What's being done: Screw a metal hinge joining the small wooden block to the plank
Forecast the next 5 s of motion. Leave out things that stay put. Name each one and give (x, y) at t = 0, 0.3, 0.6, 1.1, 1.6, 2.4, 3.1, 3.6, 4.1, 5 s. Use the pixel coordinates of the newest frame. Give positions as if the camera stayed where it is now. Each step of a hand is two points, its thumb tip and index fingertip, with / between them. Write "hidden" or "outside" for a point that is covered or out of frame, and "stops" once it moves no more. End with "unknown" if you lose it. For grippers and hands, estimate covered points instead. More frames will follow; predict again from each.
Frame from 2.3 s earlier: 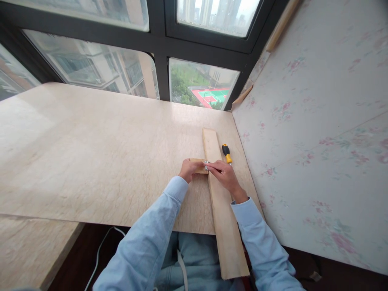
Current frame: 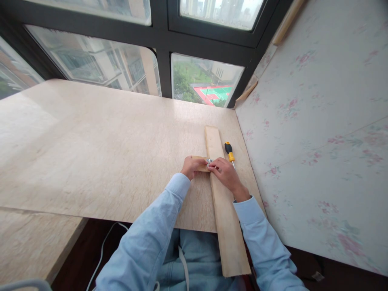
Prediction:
right hand: (209, 167)/(209, 169) (209, 168)/(207, 164) (210, 166)/(207, 168) (212, 167)/(208, 167) (209, 166)/(210, 168) (210, 166)/(208, 165) (211, 166)/(207, 165) (208, 168)/(210, 167) (207, 167)/(209, 168) (229, 161)/(233, 157)

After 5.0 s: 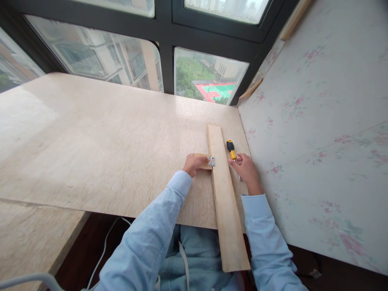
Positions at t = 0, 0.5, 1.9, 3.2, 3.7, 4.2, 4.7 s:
yellow and black screwdriver: (232, 152) (235, 149) (235, 149) (227, 148) (227, 143) (227, 146) (227, 147)
right hand: (231, 159)/(235, 155) (237, 155)/(237, 156) (230, 156)/(228, 144) (223, 157)/(220, 146) (214, 154)/(220, 144) (223, 155)/(223, 139) (225, 154)/(219, 139)

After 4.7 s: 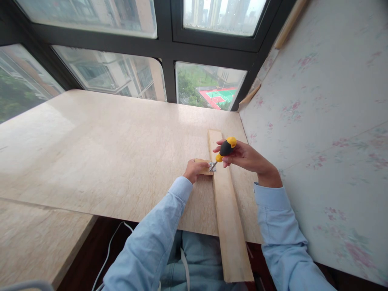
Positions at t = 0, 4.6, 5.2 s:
right hand: (223, 159)/(217, 145) (220, 162)/(216, 135) (214, 156)/(220, 127)

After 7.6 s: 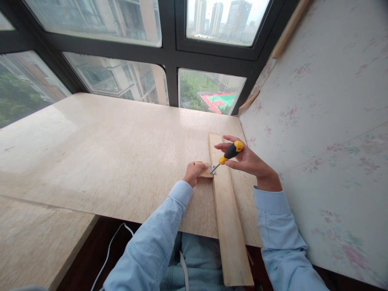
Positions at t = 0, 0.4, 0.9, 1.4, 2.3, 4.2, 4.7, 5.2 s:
right hand: (225, 163)/(223, 138) (221, 156)/(226, 134) (221, 155)/(225, 136) (217, 157)/(220, 139) (223, 162)/(219, 146) (215, 162)/(215, 151) (213, 164)/(216, 156) (220, 163)/(217, 148)

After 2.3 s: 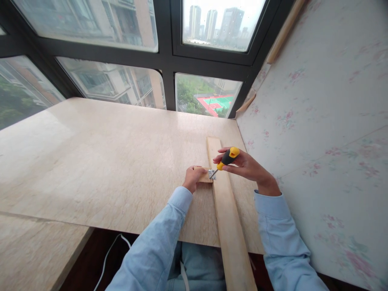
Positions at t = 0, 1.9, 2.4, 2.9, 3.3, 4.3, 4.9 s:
yellow and black screwdriver: (225, 161) (223, 158) (222, 159) (224, 160) (225, 161) (229, 153) (226, 155)
right hand: (223, 168)/(219, 151) (215, 167)/(214, 156) (213, 170)/(216, 161) (220, 169)/(216, 153) (223, 170)/(216, 148) (221, 162)/(224, 153) (218, 163)/(219, 153)

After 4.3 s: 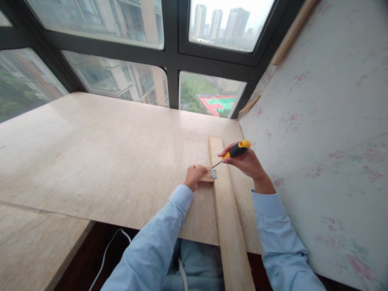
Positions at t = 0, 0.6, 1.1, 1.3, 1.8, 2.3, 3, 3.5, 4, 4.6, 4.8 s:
yellow and black screwdriver: (232, 153) (229, 154) (225, 151) (226, 151) (229, 153) (228, 150) (228, 153) (225, 154) (226, 154) (226, 151) (238, 145)
right hand: (224, 161)/(226, 152) (220, 162)/(221, 152) (215, 155)/(219, 142) (222, 159)/(225, 135) (218, 156)/(227, 140) (221, 155)/(228, 143) (219, 159)/(225, 152) (220, 162)/(221, 151) (220, 162)/(222, 154) (223, 157)/(223, 148) (232, 151)/(234, 142)

